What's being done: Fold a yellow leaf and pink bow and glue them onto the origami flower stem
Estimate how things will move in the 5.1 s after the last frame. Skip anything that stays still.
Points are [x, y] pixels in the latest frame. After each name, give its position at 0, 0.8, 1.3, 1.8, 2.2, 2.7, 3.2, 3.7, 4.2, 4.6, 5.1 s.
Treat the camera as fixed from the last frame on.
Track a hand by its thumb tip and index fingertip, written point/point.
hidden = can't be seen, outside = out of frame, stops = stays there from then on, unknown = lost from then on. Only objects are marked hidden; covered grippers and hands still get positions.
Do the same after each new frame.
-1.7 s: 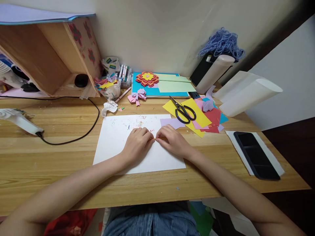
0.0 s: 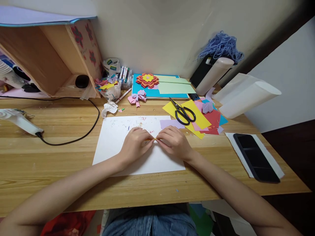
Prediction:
pleated yellow paper leaf: [154, 139] [148, 113] [151, 121] [153, 129] [152, 128] [150, 123] [150, 120] [152, 128] [151, 128] [148, 122] [149, 121]
left hand: [153, 140]/[154, 142] [156, 118]/[157, 116] [151, 118]/[152, 120] [154, 125]/[155, 125] [154, 127]/[154, 125] [153, 126]/[152, 125] [154, 128]/[153, 124] [155, 125]/[156, 126] [155, 126]/[155, 125] stops
right hand: [159, 140]/[158, 140] [156, 118]/[154, 117] [159, 122]/[156, 123] [158, 129]/[153, 127] [156, 131]/[153, 129] [155, 127]/[155, 128] [156, 125]/[156, 126] [154, 129]/[153, 128] [156, 129]/[153, 129] [155, 127]/[154, 127] [158, 126]/[156, 126]

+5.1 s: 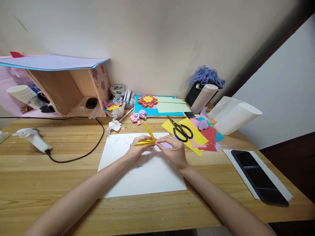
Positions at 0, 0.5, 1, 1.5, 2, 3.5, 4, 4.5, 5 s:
pleated yellow paper leaf: [150, 139] [155, 134] [154, 135] [152, 137] [154, 140] [156, 143] [156, 144] [155, 145] [155, 148]
left hand: [155, 145]/[155, 141] [145, 144]/[152, 133] [155, 140]/[153, 135] [153, 138]/[153, 140] [153, 139]/[153, 140] [155, 147]/[155, 150] [157, 147]/[156, 147] [157, 150]/[157, 150] [155, 158]/[158, 155]
right hand: [158, 143]/[156, 143] [164, 139]/[164, 141] [159, 142]/[166, 140] [157, 142]/[158, 133] [159, 141]/[157, 137] [155, 147]/[157, 146] [157, 143]/[159, 143] [156, 148]/[157, 148] [154, 156]/[156, 152]

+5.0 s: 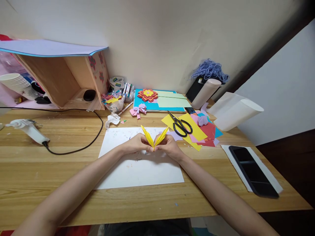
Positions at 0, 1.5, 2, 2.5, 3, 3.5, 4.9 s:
pleated yellow paper leaf: [154, 142] [149, 132] [148, 130] [147, 129] [150, 130] [154, 127] [154, 128]
left hand: [154, 151]/[157, 149] [156, 137]/[154, 140] [152, 133]/[151, 131] [151, 132]/[151, 131] [151, 132]/[154, 132] [148, 129]/[149, 130] [150, 131]/[152, 134]
right hand: [154, 149]/[156, 145] [158, 136]/[157, 136] [156, 137]/[154, 136] [156, 138]/[152, 136] [158, 137]/[155, 137] [159, 135]/[160, 140] [160, 134]/[160, 138]

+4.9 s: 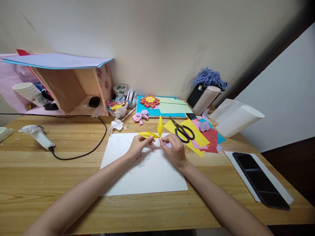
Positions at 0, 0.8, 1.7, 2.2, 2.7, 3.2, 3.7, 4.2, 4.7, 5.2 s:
pleated yellow paper leaf: [157, 134] [155, 134] [147, 145] [147, 144] [146, 144] [146, 145] [146, 144] [146, 142] [149, 140] [149, 140]
left hand: [153, 137]/[154, 140] [140, 125]/[151, 131] [152, 136]/[151, 139] [152, 141]/[151, 140] [150, 140]/[151, 140] [149, 140]/[151, 140] [151, 139]/[151, 139] [153, 141]/[152, 140] [155, 140]/[154, 139] [155, 138]/[152, 137]
right hand: [163, 140]/[163, 144] [163, 139]/[163, 140] [156, 146]/[155, 148] [156, 147]/[154, 147] [156, 146]/[155, 147] stops

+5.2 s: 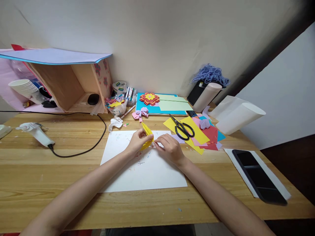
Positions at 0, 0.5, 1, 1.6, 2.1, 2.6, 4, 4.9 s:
pleated yellow paper leaf: [148, 138] [148, 138] [148, 139] [148, 138] [147, 138] [147, 138] [168, 101] [125, 86]
origami flower with green stem: [152, 99] [152, 99] [152, 99] [152, 99] [152, 99] [152, 99] [152, 99] [150, 87]
left hand: [154, 136]/[152, 135] [150, 130]/[148, 135] [144, 125]/[143, 129] [148, 130]/[147, 132] [147, 133]/[148, 132] [147, 135]/[147, 134] [174, 108]/[174, 110] [133, 92]/[134, 96]
right hand: [157, 142]/[156, 144] [157, 142]/[156, 144] [157, 142]/[157, 144] [157, 142]/[156, 145] [156, 143]/[156, 145] [157, 143]/[155, 145] [174, 111]/[172, 111] [169, 94]/[168, 94]

